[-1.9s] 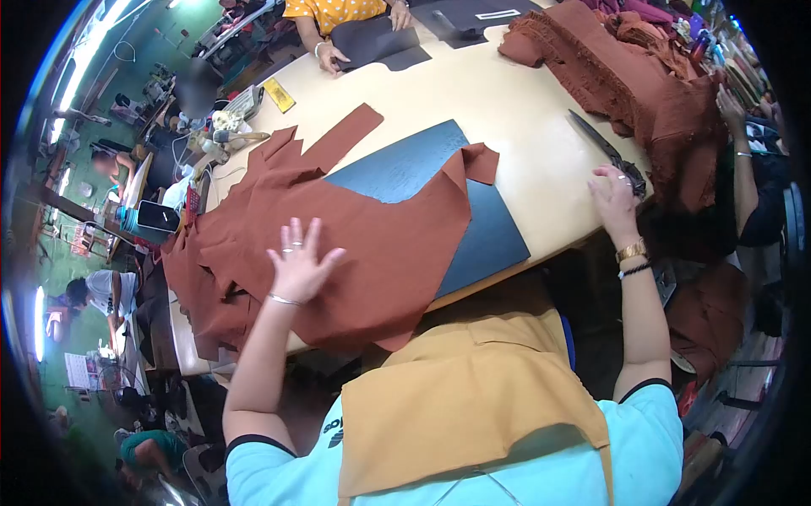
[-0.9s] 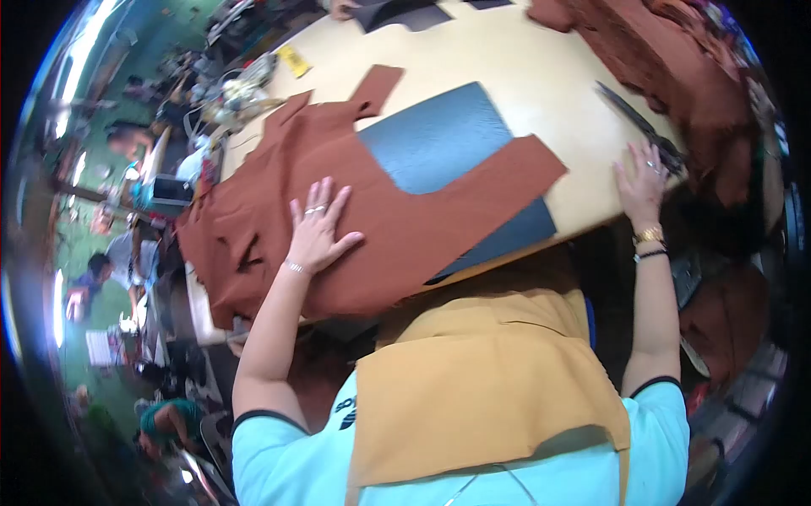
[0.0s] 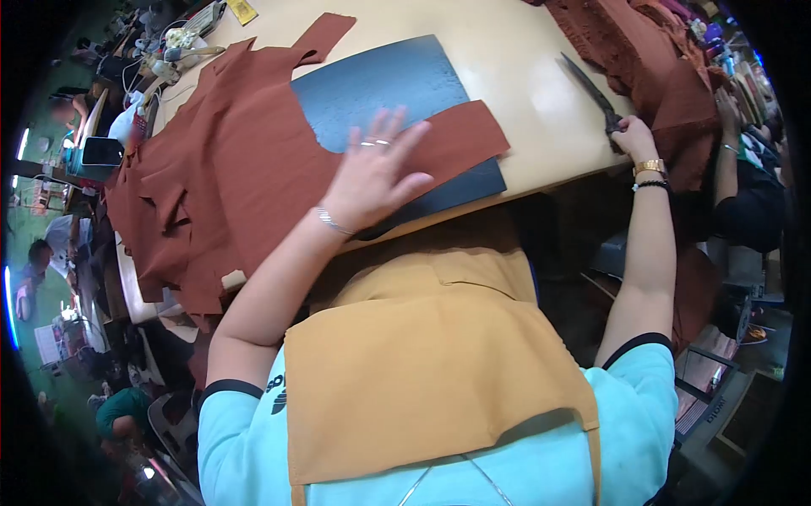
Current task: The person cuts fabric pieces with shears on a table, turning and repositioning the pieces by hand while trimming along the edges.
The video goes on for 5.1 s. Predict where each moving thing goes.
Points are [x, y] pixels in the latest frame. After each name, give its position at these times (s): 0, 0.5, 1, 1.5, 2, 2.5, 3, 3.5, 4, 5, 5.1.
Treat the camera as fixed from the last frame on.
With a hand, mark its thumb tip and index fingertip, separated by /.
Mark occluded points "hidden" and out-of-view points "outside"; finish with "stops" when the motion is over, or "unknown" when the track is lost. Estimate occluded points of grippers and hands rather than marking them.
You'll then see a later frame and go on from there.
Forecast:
large dark metal shears: [606, 109] [609, 119] [609, 116] [608, 114] [575, 155] [497, 200] [485, 225] [464, 229] stops
broad rust-brown fabric piece with curved cutout: [291, 171] [277, 169] [271, 178] [295, 161] [337, 77] [306, 111] [310, 119] [321, 120] [328, 117] hidden hidden
left hand: [425, 179]/[421, 125] [384, 204]/[406, 177] [386, 214]/[399, 179] [314, 184]/[285, 153] [334, 92]/[322, 54] [382, 221]/[383, 176] [394, 232]/[405, 201] [401, 241]/[413, 212] [386, 203]/[357, 131] unknown
right hand: [615, 133]/[622, 125] [611, 143]/[619, 146] [609, 143]/[618, 146] [609, 144]/[618, 144] [573, 191]/[573, 193] [518, 234]/[525, 234] [528, 259]/[526, 258] [504, 252]/[504, 257] [512, 250]/[507, 258] [499, 248]/[503, 252] [502, 251]/[507, 252]

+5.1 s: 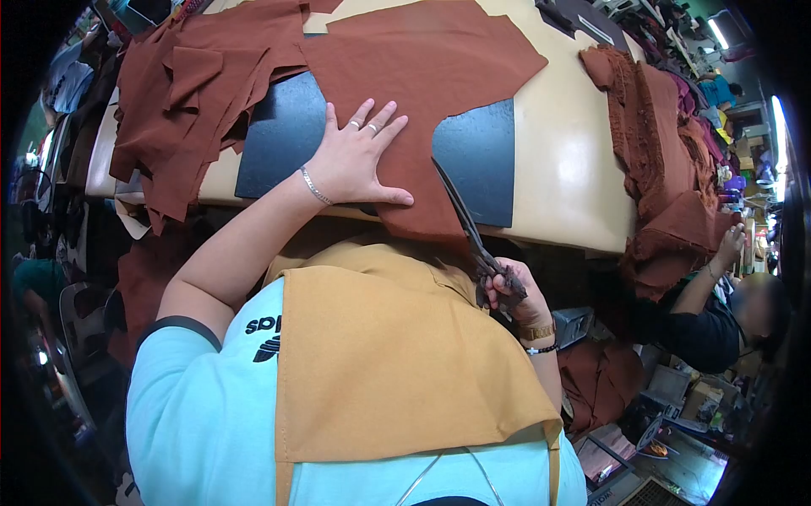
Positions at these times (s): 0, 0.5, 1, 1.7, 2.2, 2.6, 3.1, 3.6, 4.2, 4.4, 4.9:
large dark metal shears: [478, 247] [475, 240] [472, 240] [467, 229] [465, 225] [463, 225] [463, 221] [465, 221] [466, 214] [468, 220] [470, 222]
broad rust-brown fabric piece with curved cutout: hidden [393, 91] [415, 87] [408, 79] [401, 84] [396, 88] [390, 94] [396, 86] [380, 93] [375, 96] [372, 105]
right hand: [492, 278]/[492, 282] [492, 273]/[492, 278] [485, 271]/[487, 276] [486, 260]/[483, 267] [487, 254]/[479, 261] [484, 249]/[477, 260] [482, 251]/[477, 259] [483, 250]/[477, 259] [484, 242]/[475, 253] [483, 249]/[474, 260] [482, 251]/[473, 260]

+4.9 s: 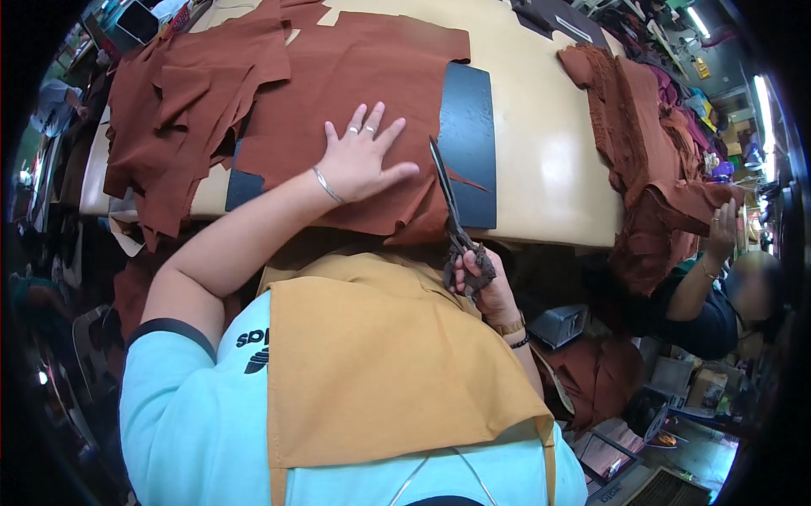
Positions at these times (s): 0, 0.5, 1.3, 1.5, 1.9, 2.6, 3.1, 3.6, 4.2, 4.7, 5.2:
broad rust-brown fabric piece with curved cutout: [355, 116] [355, 125] [356, 138] [356, 141] hidden hidden [352, 154] hidden hidden hidden [371, 151]
right hand: [468, 252]/[461, 262] [466, 243]/[460, 254] [459, 246]/[453, 254] [458, 234]/[452, 245] [460, 240]/[454, 247] [459, 235]/[455, 242] [459, 235]/[456, 245] [462, 241]/[451, 251] [460, 244]/[454, 256] [458, 246]/[455, 256] [460, 257]/[459, 263]

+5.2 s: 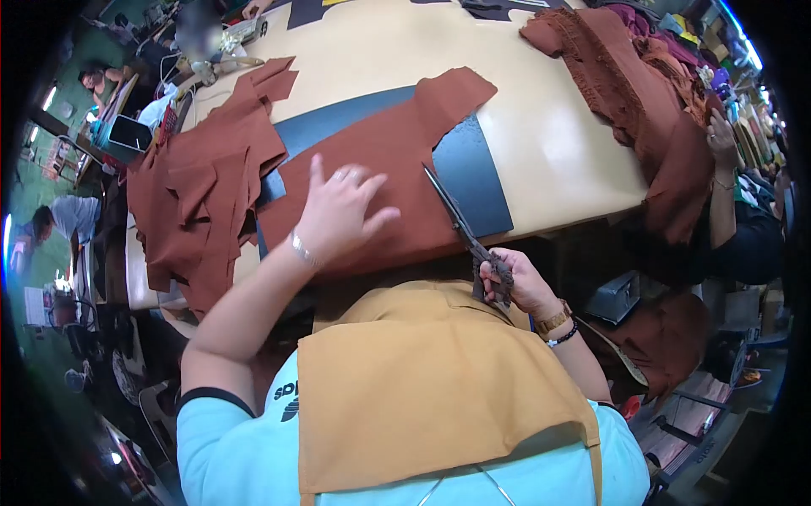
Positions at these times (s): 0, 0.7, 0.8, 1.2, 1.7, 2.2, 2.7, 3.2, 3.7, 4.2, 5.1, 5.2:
broad rust-brown fabric piece with curved cutout: [370, 196] [372, 204] [372, 208] [375, 213] [380, 218] [376, 220] [379, 229] [384, 240] [382, 226] [389, 236] [404, 256] [404, 256]
left hand: [393, 216]/[380, 177] [404, 205]/[403, 131] [405, 207]/[402, 132] unknown
right hand: [480, 268]/[483, 273] [479, 258]/[481, 268] [478, 257]/[480, 266] [479, 259]/[481, 268] [480, 256]/[482, 265] [479, 253]/[479, 260] [479, 255]/[478, 261] [477, 250]/[475, 256] stops

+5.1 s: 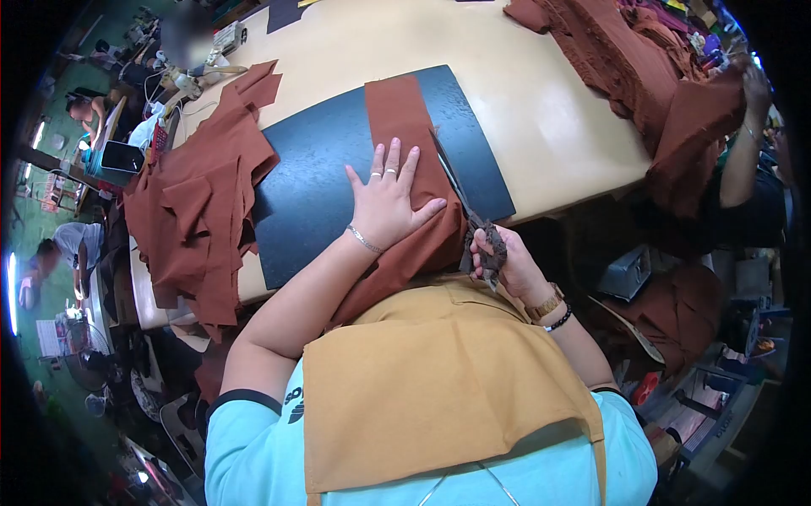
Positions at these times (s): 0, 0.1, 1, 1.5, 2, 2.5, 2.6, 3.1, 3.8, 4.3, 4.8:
large dark metal shears: [469, 213] [469, 213] [467, 207] [482, 199] [490, 202] [511, 225] [513, 226] [518, 231] stops
broad rust-brown fabric piece with curved cutout: [405, 250] [406, 251] [407, 255] [408, 258] [405, 215] [396, 221] [397, 223] [395, 223] [405, 225] [414, 223] hidden
right hand: [476, 239]/[473, 241] [476, 239]/[474, 241] [472, 232]/[465, 232] [493, 216]/[483, 232] [508, 223]/[489, 245] [539, 248]/[525, 271] [533, 251]/[529, 271] [533, 267]/[538, 277] [533, 267]/[536, 278] [533, 267]/[536, 278] [528, 262]/[531, 274]

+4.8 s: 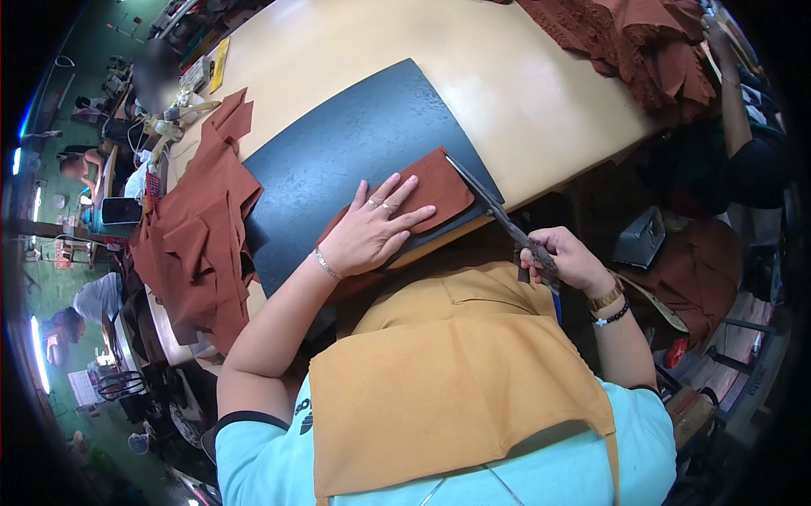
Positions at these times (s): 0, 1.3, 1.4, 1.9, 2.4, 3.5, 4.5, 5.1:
large dark metal shears: [508, 224] [546, 100] [547, 101] [544, 109] [577, 89] stops
broad rust-brown fabric piece with curved cutout: hidden [343, 199] [342, 199] [332, 211] [203, 226] [195, 223] stops
long narrow rust-brown fabric piece: hidden hidden hidden hidden hidden hidden [299, 141] [297, 160]
right hand: [521, 256]/[527, 267] [537, 128]/[533, 127] [538, 128]/[534, 127] [539, 127]/[532, 123] [527, 102]/[524, 98] [741, 258]/[740, 255] [432, 222]/[419, 216] [516, 181]/[502, 170]

